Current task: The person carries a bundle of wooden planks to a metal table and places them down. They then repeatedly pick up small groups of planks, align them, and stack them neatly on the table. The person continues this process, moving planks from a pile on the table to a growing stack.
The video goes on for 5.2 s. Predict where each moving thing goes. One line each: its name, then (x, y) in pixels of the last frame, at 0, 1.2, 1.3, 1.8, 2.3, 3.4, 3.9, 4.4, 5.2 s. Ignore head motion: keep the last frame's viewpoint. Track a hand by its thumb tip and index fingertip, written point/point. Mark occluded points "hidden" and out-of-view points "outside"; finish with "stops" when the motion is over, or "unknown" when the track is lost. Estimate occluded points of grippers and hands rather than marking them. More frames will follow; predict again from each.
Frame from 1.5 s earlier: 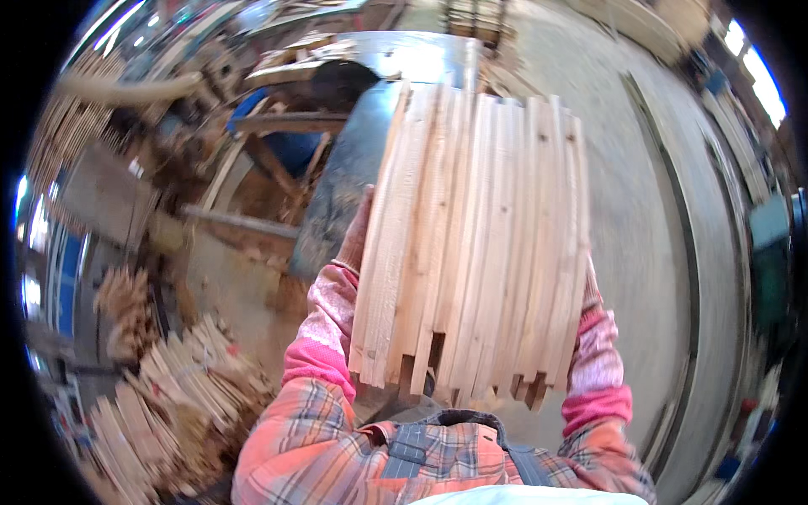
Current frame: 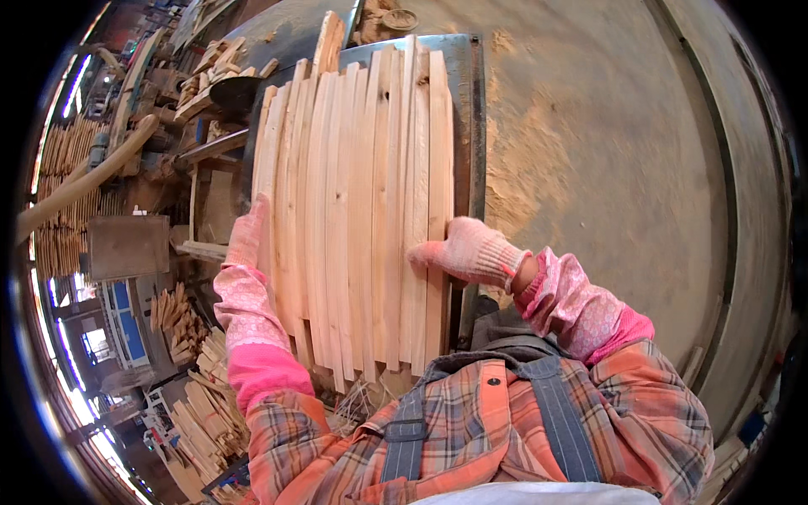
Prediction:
large bundle of wooden planks: (357, 208) (381, 189) (382, 184) (390, 197) (397, 202) (424, 214) (433, 202) (435, 208) (418, 210)
small bunch of pale planks: hidden hidden hidden (298, 165) (317, 168) (302, 176) (354, 188) (346, 194) (346, 194)
small bunch of uneven planks: hidden hidden hidden hidden hidden hidden (382, 182) (381, 180) (308, 163)
left hand: (263, 197)/(270, 209) (286, 178)/(285, 197) (296, 169)/(287, 189) (309, 200)/(275, 198) (326, 200)/(296, 192) (308, 199)/(276, 187) (355, 183)/(320, 185) (393, 208)/(355, 195) (318, 203)/(281, 187)
right hand: (412, 254)/(450, 261) (427, 218)/(461, 231) (434, 208)/(459, 228) (464, 208)/(473, 214) (386, 140)/(369, 129) (399, 177)/(374, 156) (434, 186)/(399, 174) (437, 191)/(406, 178) (436, 192)/(407, 178)

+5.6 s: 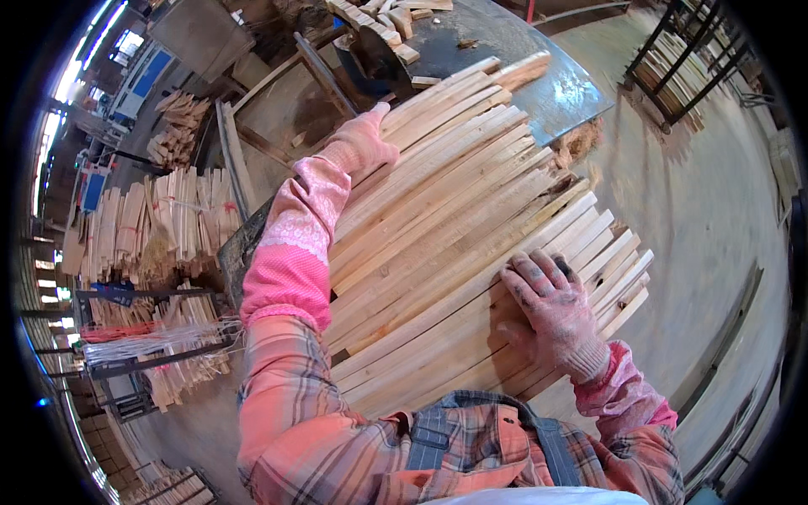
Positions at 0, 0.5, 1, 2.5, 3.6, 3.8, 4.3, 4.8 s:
small bunch of uneven planks: (410, 120) (414, 119) (428, 108) (399, 111) (455, 87) hidden hidden hidden
left hand: (393, 151)/(386, 105) (394, 123)/(395, 123) (403, 114)/(384, 94) (364, 126)/(363, 119) (460, 165)/(456, 114) (606, 126)/(611, 74) unknown
right hand: (512, 329)/(509, 272) (510, 323)/(505, 268) (507, 318)/(503, 267) (522, 354)/(515, 306) (592, 383)/(578, 375) (707, 322)/(705, 277) unknown

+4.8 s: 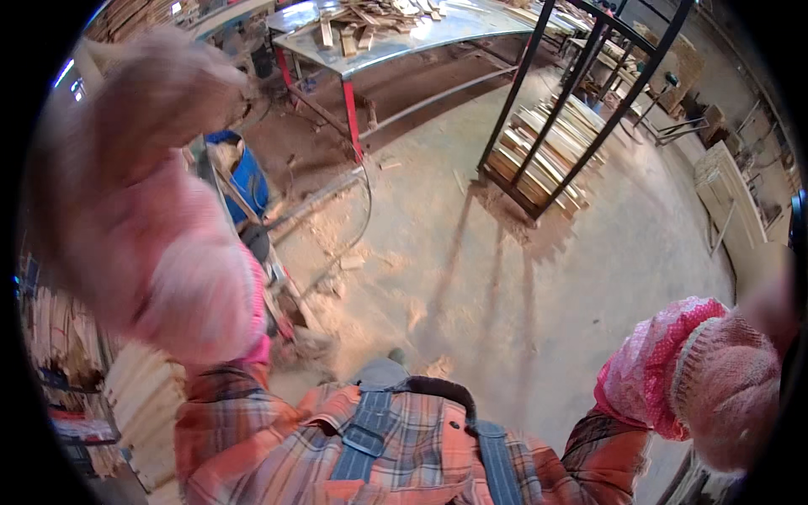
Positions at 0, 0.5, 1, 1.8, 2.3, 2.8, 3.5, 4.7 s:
orange-brown plank: hidden hidden (442, 8) (442, 8) (442, 8) (442, 8) (451, 7) (469, 14)
left hand: (142, 175)/(168, 55) (416, 179)/(409, 176) (377, 144)/(374, 147) (455, 21)/(449, 21) (452, 28)/(443, 25) (465, 24)/(453, 23) (458, 12)/(454, 15) (445, 22)/(435, 20)
right hand: (702, 296)/(788, 215) (515, 182)/(522, 174) (463, 98)/(466, 97) (514, 68)/(518, 71) (498, 29)/(500, 29) (483, 17)/(485, 17) (483, 18)/(481, 21) (482, 20)/(483, 24)

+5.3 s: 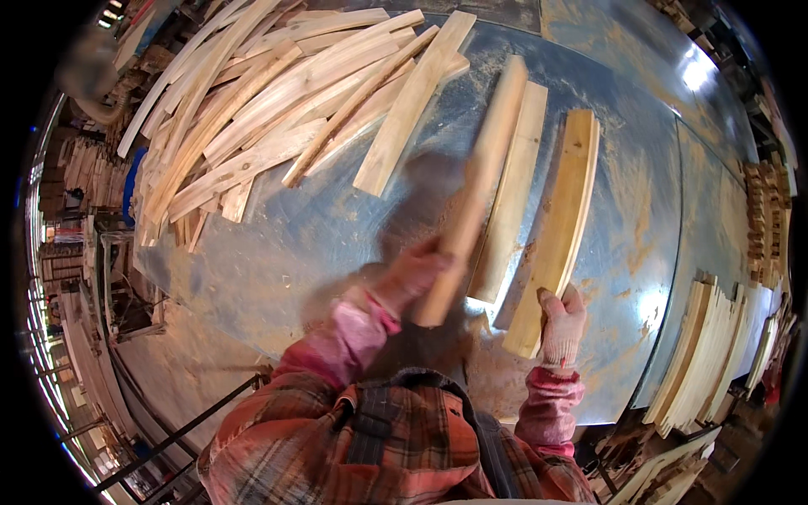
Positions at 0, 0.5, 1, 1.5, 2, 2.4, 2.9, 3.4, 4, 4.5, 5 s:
pale yellow plank: (574, 227) (588, 215) (590, 216) (603, 207) (604, 201) (607, 194) (608, 198) (602, 206) (613, 225) (611, 236) (616, 229)
wide pinkish plank: (514, 192) (514, 192) (514, 192) (514, 192) (514, 192) (514, 192) (514, 192) (514, 192) (514, 192) (514, 192) (503, 165)
orange-brown plank: (559, 227) (577, 212) (580, 211) (597, 206) (597, 206) (604, 204) (604, 208) (593, 207) (601, 220) (599, 230) (604, 228)
tan wooden plank: (477, 189) (563, 210) (565, 208) (590, 206) (589, 208) (598, 209) (598, 215) (585, 208) (589, 216) (586, 225) (593, 227)
wide pale plank: (414, 101) (413, 92) (410, 109) (574, 203) (573, 204) (580, 205) (579, 207) (568, 206) (574, 216) (583, 220) (589, 220)
reddish wooden plank: (385, 111) (385, 111) (385, 111) (385, 111) (385, 111) (395, 67) (428, 87) (442, 164) (552, 195) (581, 229) (579, 224)
left hand: (452, 254)/(463, 244) (425, 166)/(398, 122) (369, 148)/(402, 158) (549, 296)/(545, 278) (386, 131)/(377, 107) (401, 119)/(395, 89) (456, 104)/(442, 92) (426, 159)/(410, 168) (532, 208)/(518, 199) (569, 257)/(557, 232) (511, 222)/(491, 167)
right hand: (547, 293)/(548, 279) (528, 300)/(576, 285) (534, 301)/(573, 283) (555, 288)/(575, 271) (548, 292)/(591, 274) (552, 300)/(594, 277) (544, 290)/(586, 278) (540, 276)/(591, 272) (553, 290)/(585, 279) (531, 314)/(591, 306) (540, 318)/(601, 313)

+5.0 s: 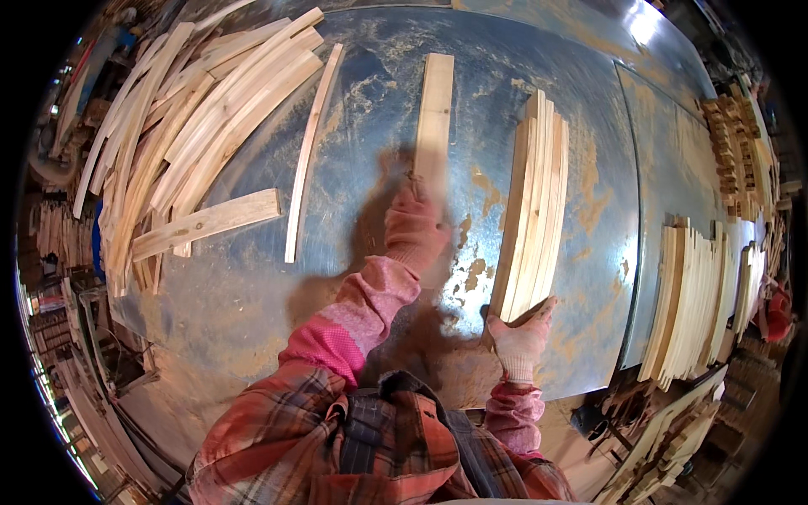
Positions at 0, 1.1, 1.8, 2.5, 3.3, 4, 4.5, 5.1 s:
wide pinkish plank: (429, 164) (397, 157) (414, 152) (429, 177) outside hidden hidden hidden
orange-brown plank: (547, 212) (558, 198) hidden hidden hidden hidden hidden hidden
tan wooden plank: (538, 210) (550, 193) hidden hidden hidden hidden hidden hidden
wide pale plank: (529, 206) (541, 188) hidden hidden hidden hidden hidden hidden
reddish wooden plank: (515, 215) (530, 193) hidden hidden hidden hidden hidden hidden
thin wooden strip: (309, 149) (309, 149) (309, 149) (309, 149) (309, 149) (337, 145) (225, 148) (249, 214)
bunch of mixed wooden planks: hidden hidden hidden hidden hidden (152, 135) (163, 144) (189, 182)
left hand: (445, 223)/(413, 172) (387, 201)/(385, 184) (411, 187)/(398, 176) (420, 202)/(416, 198) (289, 299)/(288, 289) (141, 192)/(124, 175) (150, 199)/(136, 184) (187, 244)/(179, 230)
right hand: (491, 316)/(558, 300) (503, 294)/(566, 285) (514, 73)/(522, 60) (427, 287)/(419, 276) outside/(511, 4) (344, 173)/(359, 169) (246, 204)/(256, 164) (288, 288)/(298, 263)

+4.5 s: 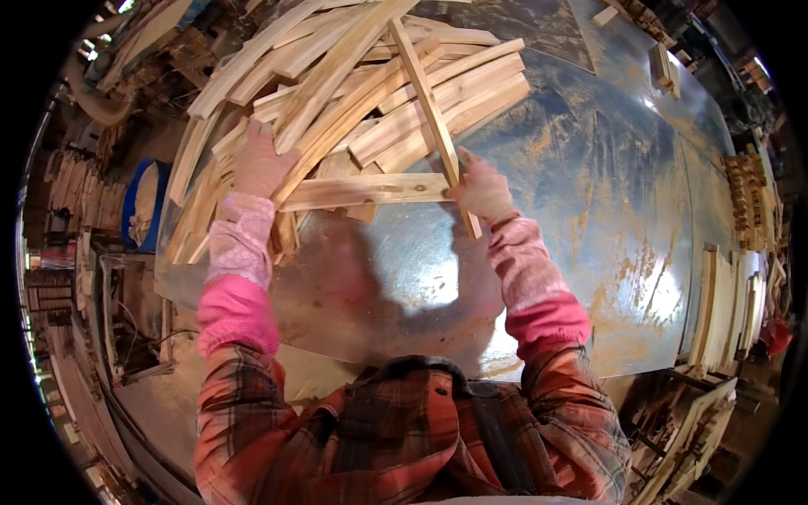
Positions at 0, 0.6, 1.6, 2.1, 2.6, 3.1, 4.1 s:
thin wooden strip: (436, 124) (445, 202) (499, 194) (231, 188) (140, 199) hidden hidden
bunch of mixed wooden planks: (338, 88) (378, 144) (449, 198) (468, 177) (479, 201) (545, 303) (496, 148)
left hand: (293, 149)/(269, 124) (354, 219)/(331, 200) (441, 285)/(442, 279) (459, 277)/(459, 272) (470, 271)/(462, 258) (544, 401)/(544, 400) (453, 192)/(451, 154)
right hand: (454, 191)/(468, 153) (483, 287)/(495, 263) (472, 274)/(471, 256) (258, 282)/(272, 246) (505, 229)/(521, 229) (557, 365)/(543, 356) (503, 166)/(516, 177)

